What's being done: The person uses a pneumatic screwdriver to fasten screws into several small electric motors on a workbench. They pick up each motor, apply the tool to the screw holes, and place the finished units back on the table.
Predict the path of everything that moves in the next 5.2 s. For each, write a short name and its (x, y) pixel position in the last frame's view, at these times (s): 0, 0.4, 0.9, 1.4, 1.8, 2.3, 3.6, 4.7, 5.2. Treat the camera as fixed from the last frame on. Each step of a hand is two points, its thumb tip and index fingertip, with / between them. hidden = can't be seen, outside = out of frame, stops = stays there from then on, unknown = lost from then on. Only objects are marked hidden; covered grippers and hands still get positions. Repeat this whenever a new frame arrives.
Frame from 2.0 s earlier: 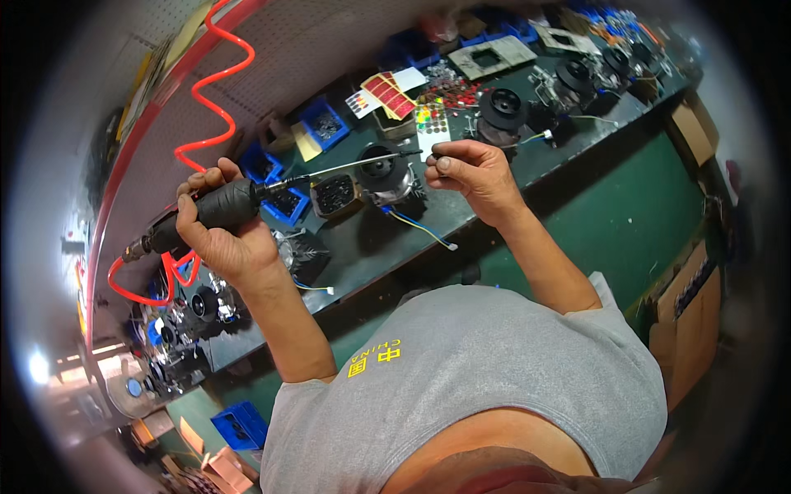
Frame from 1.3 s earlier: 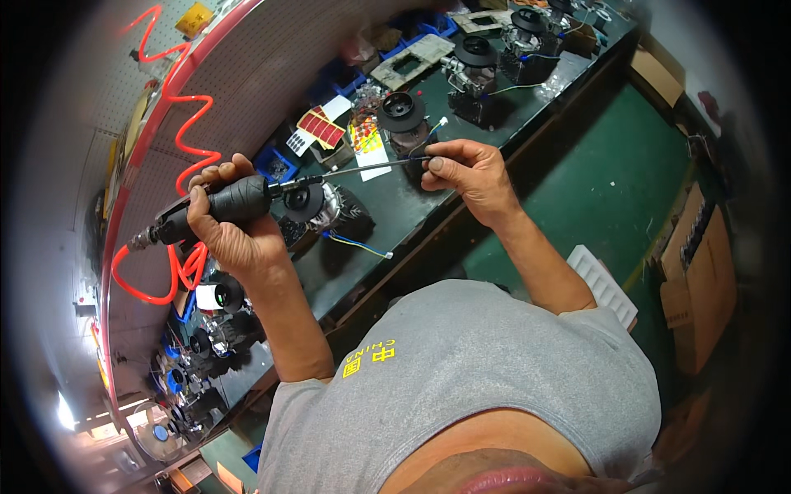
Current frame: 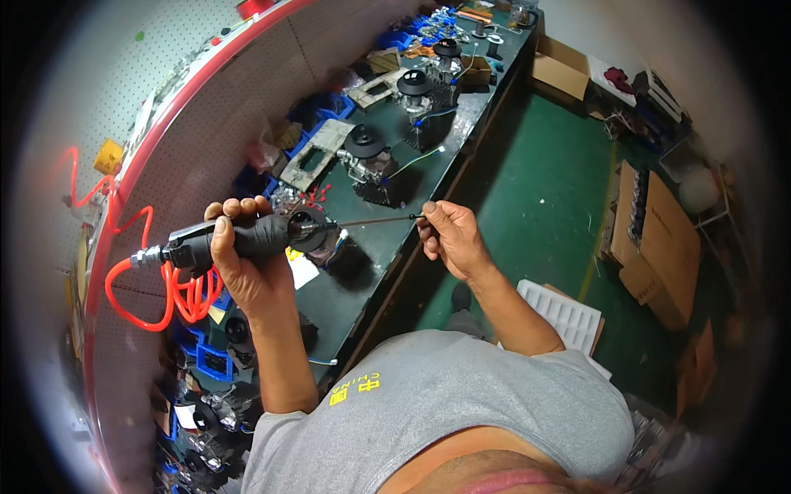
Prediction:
black pneumatic screwdriver with orange coiled hose: (241, 240) (348, 143) (361, 98) (345, 84) (372, 90) (381, 86) (393, 78) (313, 108) (309, 114)
electric motor with black fan and blue wires: (417, 95) (417, 95) (417, 95) (417, 95) (417, 95) (417, 95) (406, 113) (415, 98) (415, 98)
small black screw: (417, 217) (475, 150) (460, 117) (436, 99) (411, 121) hidden hidden hidden hidden
left hand: (220, 222)/(216, 204) (336, 120)/(320, 115) (351, 82)/(338, 81) (341, 70)/(327, 74) (377, 81)/(360, 82) (390, 80)/(378, 78) (407, 75)/(402, 72) (322, 97)/(317, 100) (316, 104)/(311, 105)
right hand: (431, 202)/(424, 224) (486, 137)/(479, 157) (467, 107)/(465, 124) (441, 92)/(442, 105) (417, 119)/(412, 120) (415, 128)/(409, 130) (414, 123)/(411, 103) (406, 156)/(395, 150) (380, 179)/(370, 158)

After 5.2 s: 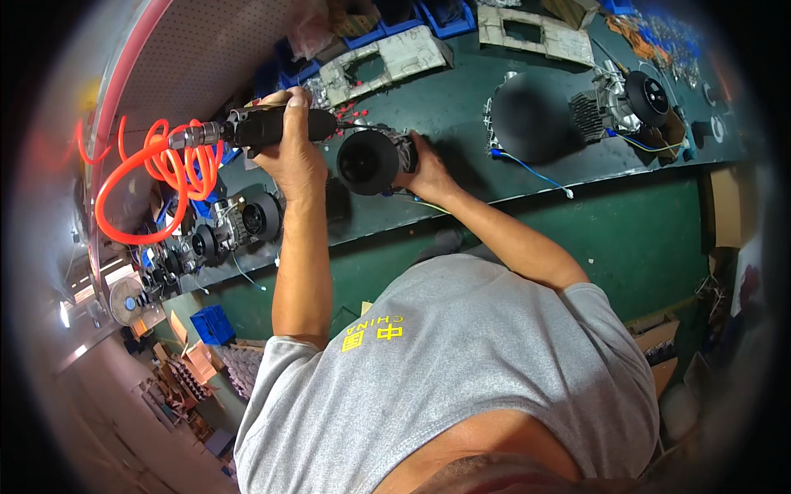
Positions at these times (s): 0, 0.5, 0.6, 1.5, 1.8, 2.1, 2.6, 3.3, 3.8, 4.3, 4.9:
black pneumatic screwdriver with orange coiled hose: (272, 126) (289, 120) (297, 118) (310, 105) (291, 93) (362, 55) (401, 50) (420, 44) (532, 19) (505, 23) (527, 155)
left hand: (299, 97)/(292, 95) (329, 98)/(316, 84) (337, 97)/(326, 84) (357, 96)/(353, 94) (344, 74)/(342, 65) (411, 48)/(407, 43) (447, 44)/(442, 39) (459, 41)/(456, 39) (548, 57)/(536, 41) (536, 59)/(531, 41) (570, 167)/(564, 137)
right hand: (390, 182)/(415, 132) (388, 179)/(407, 128) (389, 178)/(407, 126) (391, 176)/(404, 125) (403, 169)/(421, 132) (529, 159)/(554, 152) (512, 139)/(542, 114) (515, 139)/(535, 115) (514, 141)/(537, 117) (507, 138)/(535, 115) (498, 144)/(542, 115)

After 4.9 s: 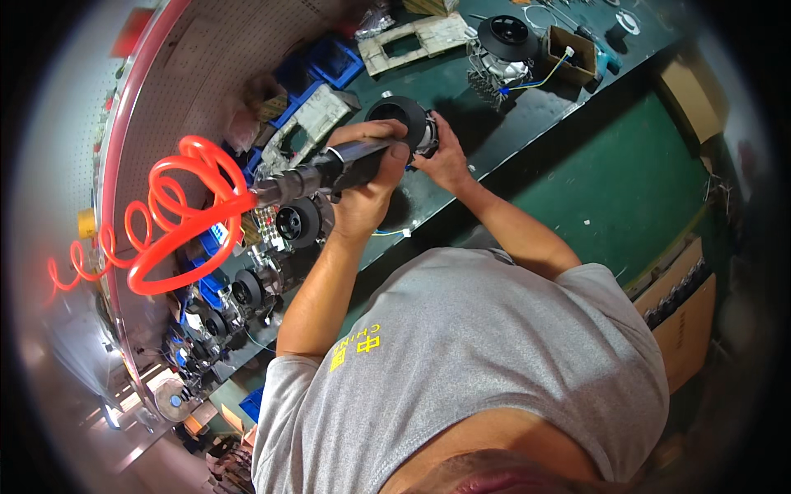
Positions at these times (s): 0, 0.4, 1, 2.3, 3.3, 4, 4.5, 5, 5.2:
black pneumatic screwdriver with orange coiled hose: (356, 164) (371, 159) (402, 111) (323, 361) (373, 379) (383, 391) stops
left hand: (404, 150)/(381, 131) (413, 145)/(394, 128) (447, 115)/(437, 97) (337, 364)/(328, 359) (386, 381)/(380, 381) (394, 390)/(387, 391) stops
right hand: (408, 157)/(436, 112) (409, 156)/(436, 111) (412, 158)/(434, 110) (290, 246)/(273, 221) (286, 351)/(285, 350) (319, 372)/(317, 371) (322, 380)/(322, 377) (252, 349)/(265, 353) (231, 331)/(252, 343)

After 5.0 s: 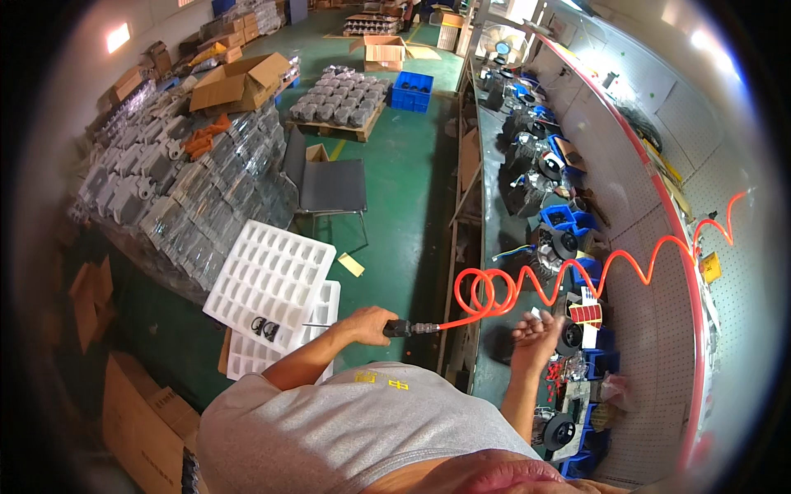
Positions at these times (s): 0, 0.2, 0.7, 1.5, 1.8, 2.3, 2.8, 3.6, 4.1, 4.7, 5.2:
black pneumatic screwdriver with orange coiled hose: (394, 329) (395, 329) (399, 329) (406, 323) (456, 316) (562, 368) (566, 388) (587, 405) stops
left hand: (389, 342)/(390, 330) (389, 342)/(390, 331) (392, 343)/(393, 332) (403, 337)/(406, 327) (462, 338)/(469, 328) (572, 384)/(576, 369) (575, 400)/(579, 386) (582, 427)/(594, 417) (583, 424)/(584, 420) (579, 429)/(581, 426) (579, 429)/(580, 427)
right hand: (556, 319)/(539, 317) (581, 325)/(557, 324) (558, 327)/(529, 326) (507, 334)/(492, 340) (479, 392)/(472, 398) (521, 438)/(544, 458) (520, 422)/(543, 433) (520, 422)/(542, 435) (519, 421)/(542, 436) (520, 421)/(540, 434) (523, 421)/(540, 430)

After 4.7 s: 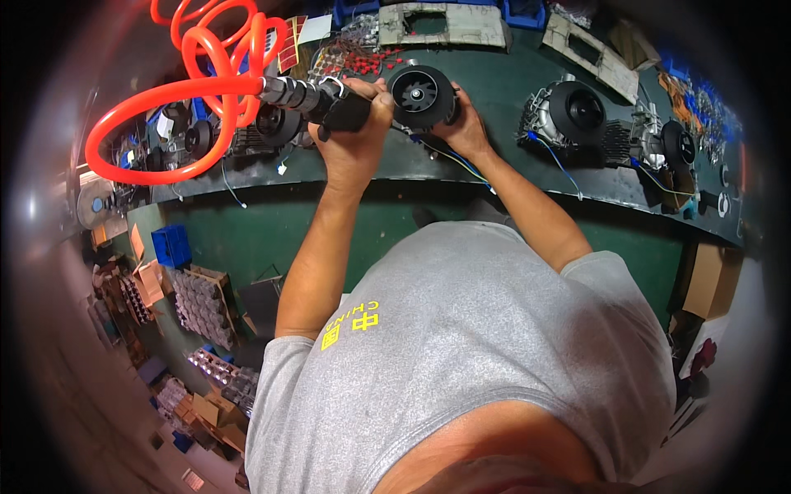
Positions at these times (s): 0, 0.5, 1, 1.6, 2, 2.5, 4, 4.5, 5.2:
black pneumatic screwdriver with orange coiled hose: (340, 106) (344, 106) (345, 106) (346, 109) (345, 110) (347, 110) (349, 141) (386, 131) (430, 97)
electric motor with black fan and yellow-blue wires: (421, 100) (424, 99) (423, 99) (423, 99) (423, 98) (423, 98) (421, 98) (425, 98) (440, 102)
left hand: (387, 93)/(379, 96) (388, 94)/(381, 97) (391, 94)/(383, 98) (391, 95)/(381, 98) (391, 95)/(380, 98) (392, 95)/(384, 100) (406, 116)/(374, 95) (431, 110)/(407, 94) (475, 97)/(465, 81)

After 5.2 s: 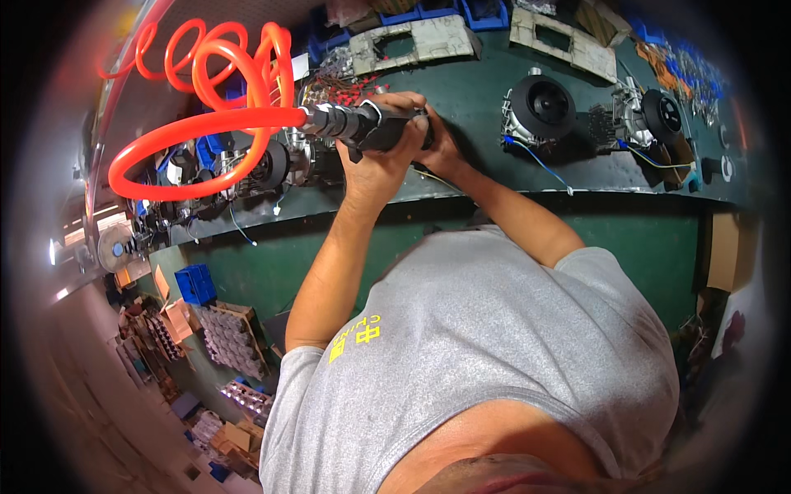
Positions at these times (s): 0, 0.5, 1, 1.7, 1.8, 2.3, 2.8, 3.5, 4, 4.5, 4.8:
black pneumatic screwdriver with orange coiled hose: (381, 127) (379, 129) (374, 122) (263, 103) (263, 102) (271, 94) (325, 72) (286, 97) (290, 80) (328, 68) (329, 67)
electric motor with black fan and yellow-blue wires: (414, 123) (411, 120) (414, 119) (417, 119) (422, 119) (433, 117) (429, 126) (402, 127) (387, 135) stops
left hand: (423, 118)/(410, 105) (419, 119)/(400, 109) (419, 116)/(403, 104) (288, 92)/(284, 88) (287, 91)/(283, 89) (294, 88)/(290, 82) (345, 91)/(339, 77) (325, 89)/(314, 81) (315, 60)/(307, 54) (375, 56)/(358, 41) (380, 58)/(360, 47)
right hand: (402, 154)/(422, 101) (403, 153)/(417, 106) (402, 151)/(415, 104) (413, 145)/(415, 119) (417, 145)/(420, 121) (424, 149)/(430, 123) (420, 149)/(423, 122) (407, 150)/(428, 106) (400, 158)/(428, 108) stops

